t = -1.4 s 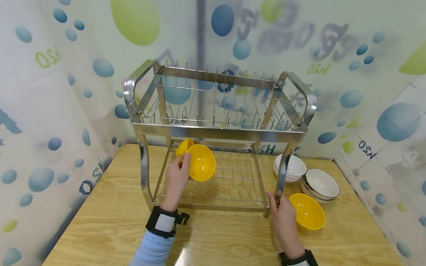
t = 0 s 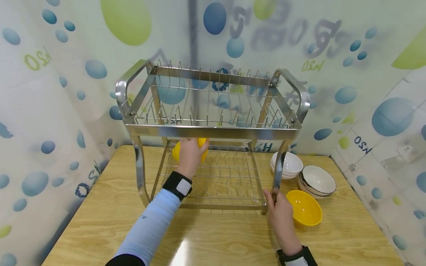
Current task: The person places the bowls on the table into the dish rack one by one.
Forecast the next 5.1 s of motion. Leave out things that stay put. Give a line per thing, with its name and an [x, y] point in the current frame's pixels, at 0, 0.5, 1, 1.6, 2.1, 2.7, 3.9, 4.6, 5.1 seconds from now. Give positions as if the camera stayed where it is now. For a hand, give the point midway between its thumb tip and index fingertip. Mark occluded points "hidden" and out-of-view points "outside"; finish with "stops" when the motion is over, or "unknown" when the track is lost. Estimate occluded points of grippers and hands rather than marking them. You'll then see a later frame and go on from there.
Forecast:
left hand: [200, 140] [201, 145] [201, 144] [202, 145] [201, 146] [200, 148] [200, 151] [200, 154] [204, 161]

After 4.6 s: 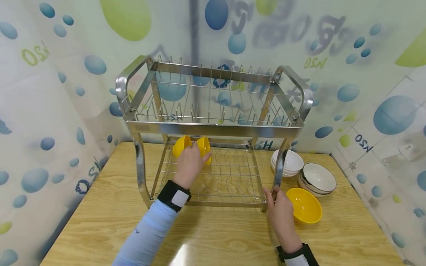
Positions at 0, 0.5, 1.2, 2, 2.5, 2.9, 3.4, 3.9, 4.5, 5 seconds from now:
left hand: [200, 152] [205, 159] [203, 168] [195, 175] [185, 173] [179, 172] [172, 171] [171, 171] [172, 170] [178, 169]
right hand: [263, 193] [263, 192] [272, 187] [288, 194] [303, 198] [312, 201] [315, 210] [317, 210] [320, 204] [326, 200]

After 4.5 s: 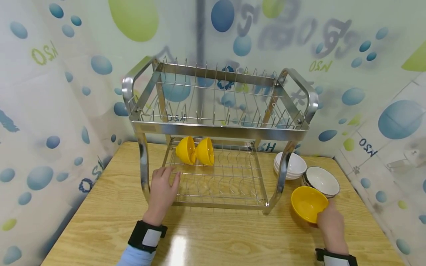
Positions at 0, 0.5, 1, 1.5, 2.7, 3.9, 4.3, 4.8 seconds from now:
yellow plastic bowl: [310, 204] [313, 202] [313, 203] [298, 206] [253, 199] [238, 193] [235, 191] [232, 192]
left hand: [175, 171] [182, 170] [192, 169] [198, 170] [208, 175] [222, 177] stops
right hand: [323, 207] [330, 204] [330, 200] [312, 198] [266, 191] [248, 183] [245, 181] [242, 181]

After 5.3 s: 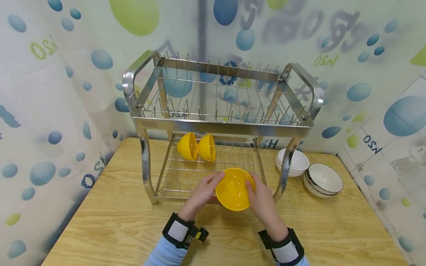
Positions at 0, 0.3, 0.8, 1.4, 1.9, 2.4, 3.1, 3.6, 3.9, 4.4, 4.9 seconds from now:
yellow plastic bowl: [235, 189] [234, 187] [229, 181] [224, 178] [221, 176] [220, 176] [217, 162] [222, 149] [225, 146] [229, 143] [231, 141]
left hand: [222, 175] [221, 174] [216, 170] [210, 168] [208, 166] [207, 167] [206, 153] [215, 137] [222, 138] [229, 138] [229, 140]
right hand: [242, 178] [243, 177] [256, 180] [276, 186] [277, 191] [274, 190] stops

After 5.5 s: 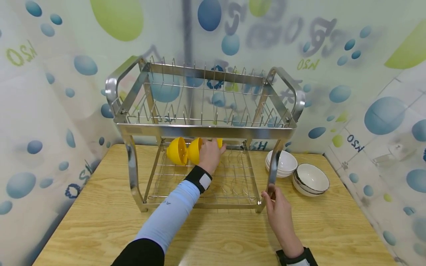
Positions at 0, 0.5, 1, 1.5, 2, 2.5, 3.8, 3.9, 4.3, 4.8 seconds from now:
yellow plastic bowl: [219, 145] [218, 147] [218, 148] [218, 148] [216, 150] stops
left hand: [216, 143] [215, 144] [216, 144] [216, 145] [218, 149] [209, 165] [178, 172] [176, 172] [169, 172] [166, 172]
right hand: [262, 190] [262, 190] [262, 191] [262, 190] [264, 187] [276, 186] [301, 185] [304, 185] [314, 186] [323, 185]

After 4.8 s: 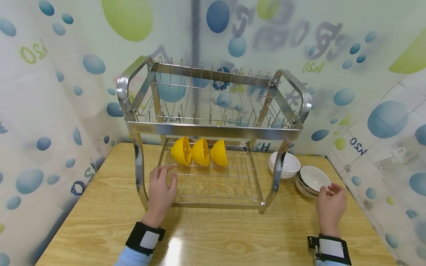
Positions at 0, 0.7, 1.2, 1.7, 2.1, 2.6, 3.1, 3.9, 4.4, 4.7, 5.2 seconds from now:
white bowl with dark rim: [315, 180] [316, 179] [315, 179] [315, 180] [316, 180] [318, 177] [324, 175] [314, 187] [309, 190] [307, 193] [300, 197]
left hand: [171, 171] [169, 173] [168, 172] [168, 172] [170, 171] [172, 169] [177, 163] [183, 164] [193, 167] [197, 169] [203, 172]
right hand: [327, 187] [326, 193] [327, 190] [329, 188] [332, 182] [336, 175] [343, 174] [327, 183] [317, 183] [313, 184] [303, 185]

